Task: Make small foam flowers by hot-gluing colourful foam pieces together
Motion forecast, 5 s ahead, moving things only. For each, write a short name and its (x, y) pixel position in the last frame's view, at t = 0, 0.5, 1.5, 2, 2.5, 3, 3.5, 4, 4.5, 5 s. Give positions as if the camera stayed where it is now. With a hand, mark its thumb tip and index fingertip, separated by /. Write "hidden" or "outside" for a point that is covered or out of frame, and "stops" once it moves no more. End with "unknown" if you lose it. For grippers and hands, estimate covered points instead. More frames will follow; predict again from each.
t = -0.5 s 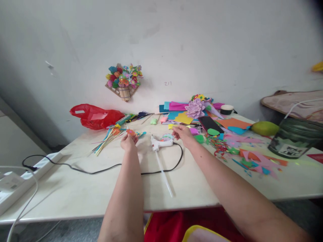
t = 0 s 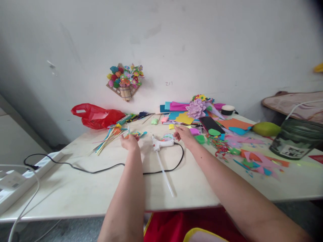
magenta clay packet: (195, 132) (195, 132) (195, 132) (192, 131) (192, 132) (191, 126) (180, 136) stops
green clay packet: (200, 139) (200, 139) (200, 139) (200, 139) (200, 139) (200, 139) (200, 139) (202, 140) (183, 128) (169, 130)
left hand: (131, 135)/(122, 135) (149, 128)/(150, 132) (161, 134)/(160, 139) (166, 136)/(166, 136) (167, 136)/(167, 136) (167, 137)/(167, 136) (168, 137)/(168, 137) (169, 138)/(171, 137) (170, 134)/(170, 132) (166, 129)/(163, 123)
right hand: (174, 126)/(175, 133) (177, 126)/(176, 129) (174, 137)/(172, 137) (193, 127)/(193, 126) (188, 136)/(195, 128) (187, 130)/(191, 119) (192, 125)/(192, 124) (196, 140)/(195, 135) (180, 133)/(174, 120) (170, 135)/(168, 119)

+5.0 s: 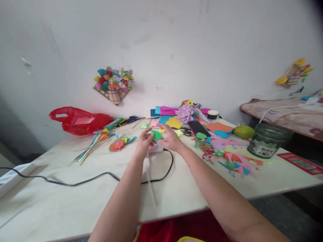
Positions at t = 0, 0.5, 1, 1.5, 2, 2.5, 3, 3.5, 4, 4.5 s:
right hand: (160, 140)/(157, 124) (165, 133)/(165, 132) (163, 136)/(164, 133) (163, 136)/(164, 134) (160, 137)/(161, 135) (159, 138)/(158, 135) (161, 138)/(159, 137) stops

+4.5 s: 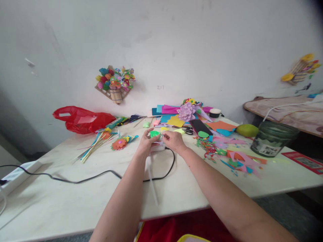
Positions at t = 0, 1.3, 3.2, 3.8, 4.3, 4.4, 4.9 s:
green clay packet: (154, 134) (148, 132) (157, 144) stops
left hand: (159, 136)/(154, 128) (153, 131)/(148, 127) (161, 134)/(162, 136) (160, 133)/(159, 135) (158, 131)/(160, 136) (159, 132)/(161, 137) (160, 132)/(160, 137)
right hand: (164, 137)/(161, 136) (172, 129)/(171, 127) (163, 133)/(160, 131) (160, 134)/(160, 132) stops

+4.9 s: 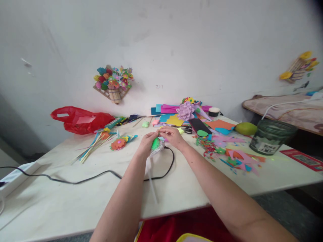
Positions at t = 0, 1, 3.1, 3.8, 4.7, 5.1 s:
green clay packet: (155, 143) (157, 143) (149, 138) (148, 138) (173, 132) (181, 139)
right hand: (160, 134)/(158, 133) (164, 132)/(162, 132) (156, 137)/(153, 137) (157, 140)/(153, 137) (179, 126)/(179, 128) (187, 131)/(187, 131)

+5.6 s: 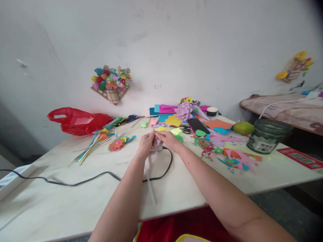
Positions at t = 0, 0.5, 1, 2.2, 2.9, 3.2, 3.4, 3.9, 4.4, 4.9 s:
left hand: (155, 130)/(157, 139) (141, 127)/(148, 135) (139, 129)/(143, 135) (144, 150)/(141, 136) (149, 138)/(143, 134) (154, 140)/(153, 139) (155, 141)/(154, 141) (152, 138)/(152, 138) stops
right hand: (156, 134)/(152, 137) (159, 133)/(161, 133) (162, 130)/(165, 134) (161, 133)/(164, 136) (164, 130)/(164, 136) (161, 135)/(163, 136) (165, 130)/(165, 137) (164, 130)/(164, 136) (163, 131)/(165, 137) (163, 131)/(165, 139)

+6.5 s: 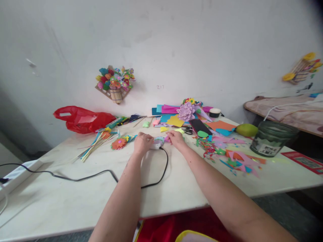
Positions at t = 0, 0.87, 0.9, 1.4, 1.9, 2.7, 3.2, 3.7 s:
left hand: (153, 138)/(153, 139) (153, 139)/(153, 139) (154, 139)/(154, 139) (156, 137)/(159, 135) (156, 138)/(158, 135) stops

